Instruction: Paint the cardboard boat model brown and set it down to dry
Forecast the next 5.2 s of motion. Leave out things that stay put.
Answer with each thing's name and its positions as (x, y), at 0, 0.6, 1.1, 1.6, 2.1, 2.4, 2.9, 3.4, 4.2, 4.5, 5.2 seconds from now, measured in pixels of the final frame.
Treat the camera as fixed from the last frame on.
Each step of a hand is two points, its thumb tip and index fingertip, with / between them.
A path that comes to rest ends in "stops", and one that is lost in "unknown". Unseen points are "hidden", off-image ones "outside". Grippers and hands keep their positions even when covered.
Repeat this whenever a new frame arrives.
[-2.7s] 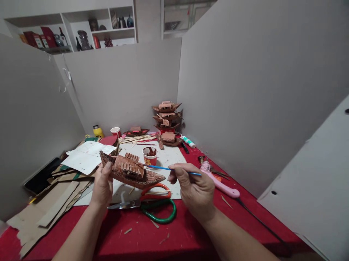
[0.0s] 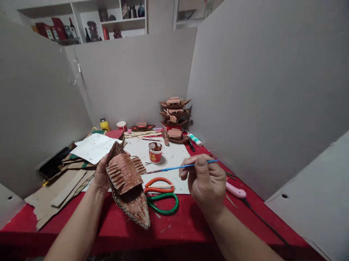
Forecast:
brown cardboard boat model: (128, 184) (130, 181) (133, 178) (132, 179) (129, 161) (121, 150) (117, 147) (123, 148) (122, 141) (127, 146) (131, 144)
thin blue paintbrush: (181, 167) (179, 174) (173, 181) (173, 184) (192, 173) (184, 150) (161, 163) (157, 162) (149, 166) (151, 163) (157, 155)
left hand: (108, 152)/(124, 154) (111, 155)/(124, 152) (115, 157)/(128, 155) (116, 155)/(127, 154) (108, 147)/(113, 146) (99, 146)/(107, 145) (97, 147)/(108, 147) (106, 148)/(114, 149) (106, 144)/(117, 146) (110, 148)/(120, 151) (115, 143)/(123, 147)
right hand: (198, 157)/(187, 164) (187, 170)/(179, 172) (175, 174)/(174, 182) (173, 181)/(168, 185) (202, 170)/(191, 172) (195, 146)/(183, 149) (166, 172)/(159, 166) (160, 171)/(152, 163) (156, 177)/(148, 170) (161, 173)/(154, 166) (167, 166)/(161, 157)

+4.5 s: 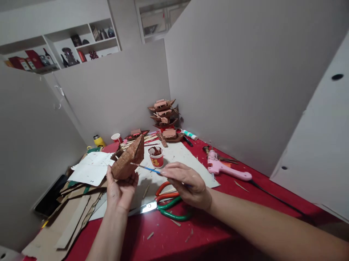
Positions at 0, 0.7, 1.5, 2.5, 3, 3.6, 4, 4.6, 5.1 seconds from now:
brown cardboard boat model: (128, 159) (131, 157) (135, 167) stops
thin blue paintbrush: (158, 172) (162, 162) (157, 164) (156, 165) (161, 166) (166, 162) (167, 160) (168, 158) (170, 158)
left hand: (112, 166)/(122, 166) (116, 159)/(124, 161) (120, 168)/(126, 169) (123, 168)/(126, 167) stops
right hand: (170, 179)/(162, 174) (174, 171)/(166, 163) (172, 172)/(161, 165) (168, 175)/(157, 168) (170, 173)/(161, 167) (174, 170)/(165, 163) (174, 168)/(165, 163) (173, 166)/(165, 162) (176, 165)/(168, 158)

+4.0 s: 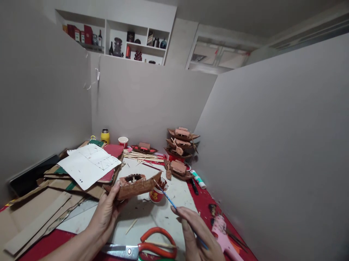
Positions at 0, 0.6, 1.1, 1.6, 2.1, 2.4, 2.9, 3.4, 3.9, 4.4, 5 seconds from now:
thin blue paintbrush: (178, 210) (178, 206) (180, 206) (154, 220) (154, 221) (169, 218) (161, 221) (169, 220) (188, 210) (191, 210) (184, 215)
left hand: (121, 184)/(123, 179) (121, 183)/(122, 178) (121, 183)/(122, 179) (123, 184)/(127, 182) (123, 184)/(126, 182) (122, 184)/(125, 181) (122, 185)/(126, 183) stops
right hand: (183, 225)/(176, 214) (181, 219)/(174, 209) (185, 219)/(179, 207) (168, 241)/(156, 227) (168, 241)/(156, 227) (177, 232)/(170, 221) (175, 235)/(168, 225) (180, 231)/(173, 221) (196, 219)/(188, 211) (197, 219)/(190, 211) (192, 224)/(185, 216)

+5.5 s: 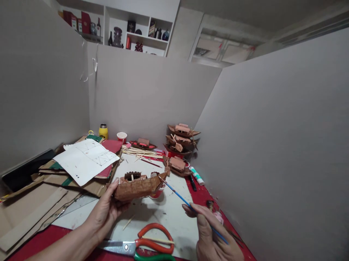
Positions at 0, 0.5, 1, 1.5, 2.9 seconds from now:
thin blue paintbrush: (190, 207) (186, 209) (176, 219) (189, 214) (174, 222)
right hand: (196, 217)/(189, 208) (194, 217)/(187, 209) (189, 230)/(180, 221) (200, 229)/(191, 217) (188, 239)/(180, 228)

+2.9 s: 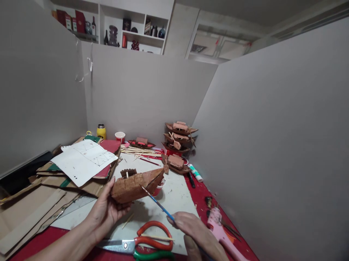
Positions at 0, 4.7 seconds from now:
left hand: (118, 180)/(125, 184) (124, 204)/(113, 181)

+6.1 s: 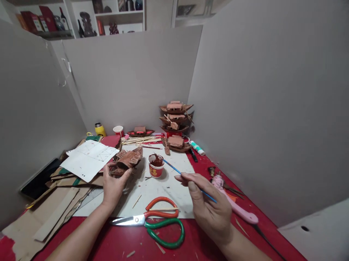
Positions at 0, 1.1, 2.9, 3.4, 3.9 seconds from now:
brown cardboard boat model: (125, 162) (135, 167) stops
thin blue paintbrush: (187, 178) (190, 178) (164, 161) (180, 155) (181, 157)
red paper cup of brown paint: (156, 166) (156, 166) (154, 164) (175, 157) (175, 158)
left hand: (129, 169)/(117, 165) (132, 184)/(120, 168) unknown
right hand: (188, 184)/(182, 176) (189, 184)/(182, 175) (153, 167)/(163, 144) (171, 157)/(187, 140) (171, 159)/(187, 141)

